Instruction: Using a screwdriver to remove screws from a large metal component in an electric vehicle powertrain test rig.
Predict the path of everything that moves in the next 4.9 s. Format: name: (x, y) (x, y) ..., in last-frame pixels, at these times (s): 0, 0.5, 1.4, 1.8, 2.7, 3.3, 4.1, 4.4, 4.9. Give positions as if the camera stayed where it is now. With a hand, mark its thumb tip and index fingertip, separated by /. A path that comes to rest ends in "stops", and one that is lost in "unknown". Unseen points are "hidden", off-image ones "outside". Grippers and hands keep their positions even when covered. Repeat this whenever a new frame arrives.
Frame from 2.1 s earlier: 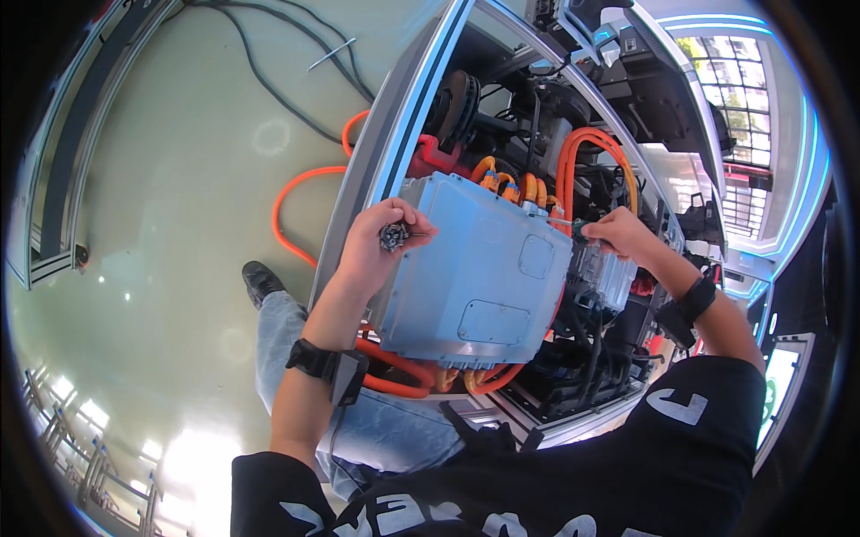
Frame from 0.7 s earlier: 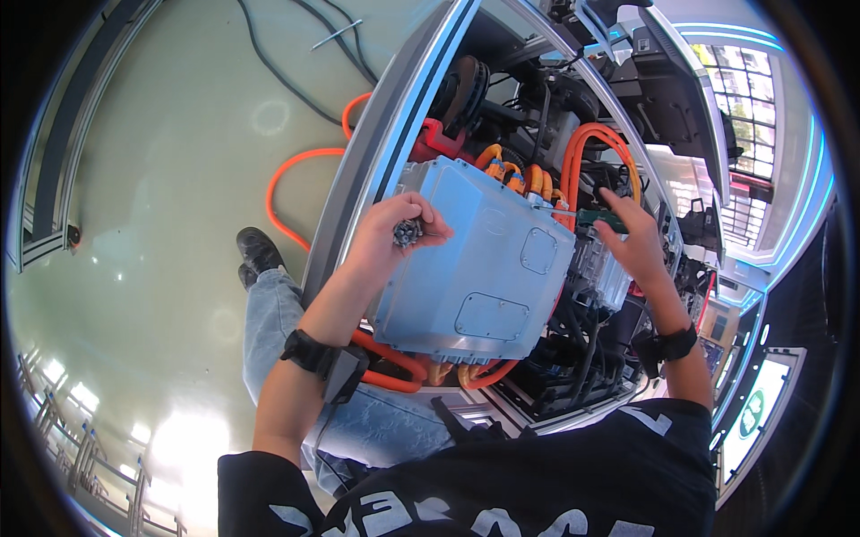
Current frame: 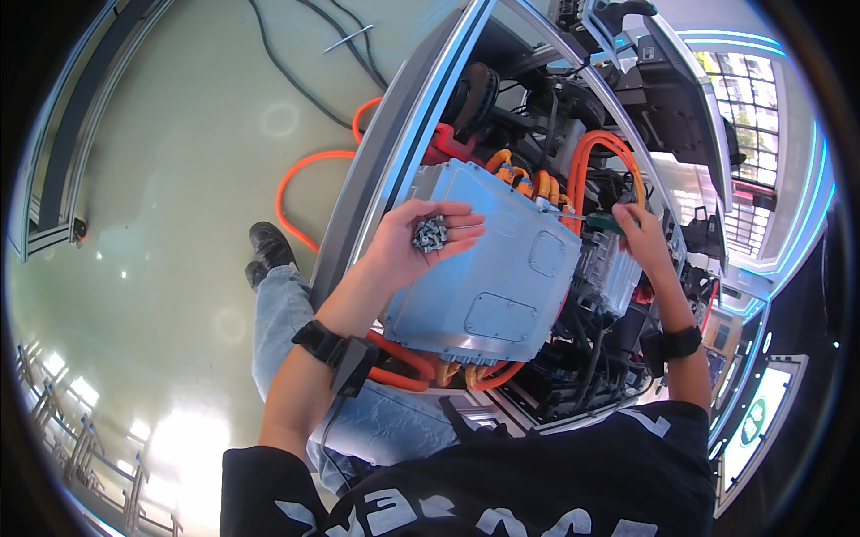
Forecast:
green-handled screwdriver: (595, 220) (595, 218) (587, 214) (589, 214) (583, 209) (582, 208) (575, 201) (585, 201) (584, 202)
handful of metal screws: (429, 235) (428, 232) (432, 230) (324, 389) (361, 453) (373, 454) (379, 449) (401, 454) (438, 408)
left hand: (432, 201)/(466, 208) (433, 200)/(463, 203) (436, 208)/(455, 210) (310, 360)/(332, 359) (341, 440)/(358, 434) (353, 441)/(373, 433) (360, 438)/(376, 428) (383, 447)/(399, 437) (430, 390)/(451, 380)
right hand: (614, 217)/(620, 206) (617, 215)/(621, 204) (604, 203)/(611, 216) (592, 218)/(606, 220) (600, 195)/(601, 200) (594, 210)/(597, 199) (587, 189)/(591, 190) (588, 194)/(594, 178) (602, 192)/(605, 174)

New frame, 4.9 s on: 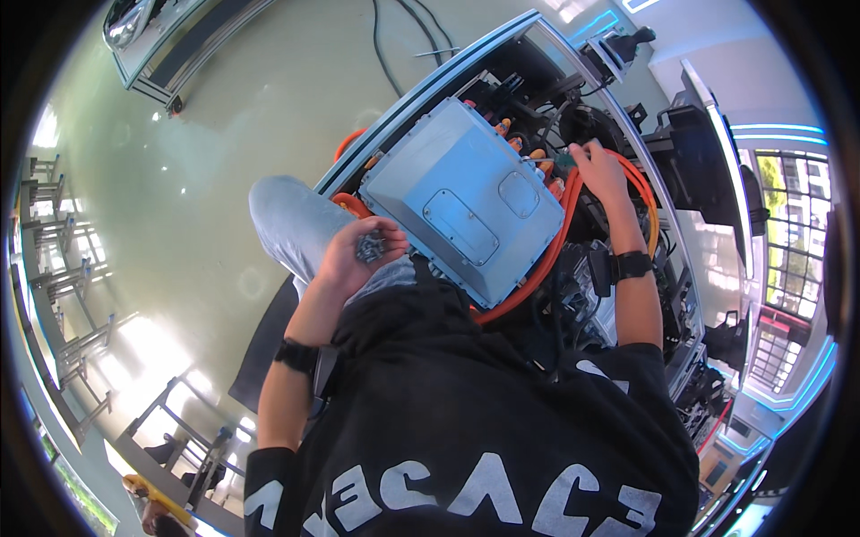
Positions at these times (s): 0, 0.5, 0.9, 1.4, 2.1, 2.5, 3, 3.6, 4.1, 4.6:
handful of metal screws: (370, 247) (389, 231) stops
left hand: (370, 219)/(391, 225) (383, 201)/(413, 209) stops
right hand: (575, 148)/(584, 142) (573, 142)/(580, 139) (571, 148)/(576, 127) (577, 143)/(582, 131) (574, 138)/(580, 124) (572, 137)/(577, 127) (575, 143)/(581, 134) (577, 135)/(591, 140) (576, 131)/(589, 136) (575, 138)/(585, 138)

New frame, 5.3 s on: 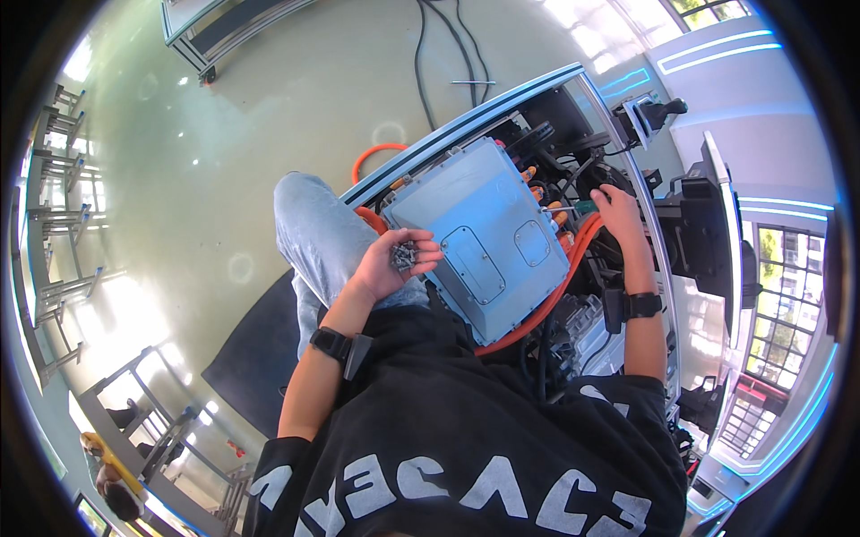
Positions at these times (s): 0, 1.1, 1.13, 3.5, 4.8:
right hand: (599, 197)/(601, 185) (598, 206)/(598, 187) (598, 207)/(598, 188) (538, 205)/(540, 202) (535, 202)/(537, 199)

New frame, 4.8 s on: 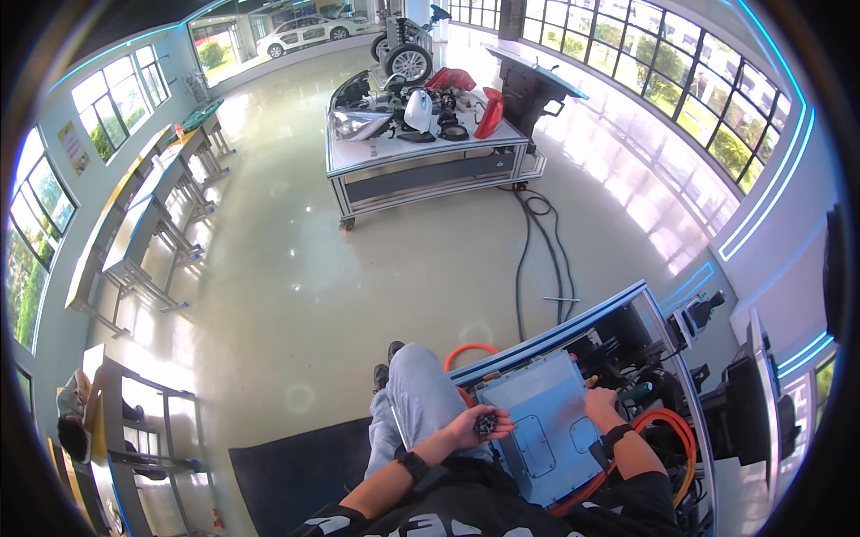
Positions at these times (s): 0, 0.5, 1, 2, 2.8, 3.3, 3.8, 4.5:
green-handled screwdriver: (625, 395) (569, 419) (555, 422) (523, 449) (512, 462) (608, 432) (629, 444) (634, 463)
left hand: (493, 407)/(507, 412) (496, 409)/(506, 418) (495, 409)/(501, 418) (496, 410)/(498, 421) (494, 418)/(495, 428) (494, 408)/(493, 418) stops
right hand: (593, 403)/(595, 402) (513, 414)/(518, 417) (494, 421)/(500, 423) (550, 388)/(540, 399) (501, 466)/(505, 455) (604, 438)/(611, 424) (633, 445)/(630, 447) (638, 465)/(636, 467)

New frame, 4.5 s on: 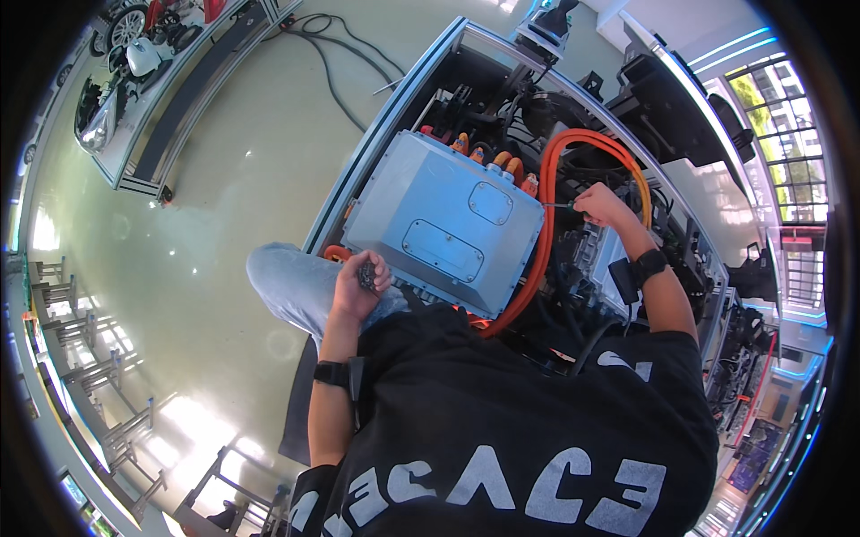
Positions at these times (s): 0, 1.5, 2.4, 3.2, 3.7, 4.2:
right hand: (579, 206)/(579, 208) (575, 202)/(577, 203) (576, 171)/(581, 189) (584, 186)/(596, 201) (585, 186)/(599, 198) (582, 183)/(588, 182)

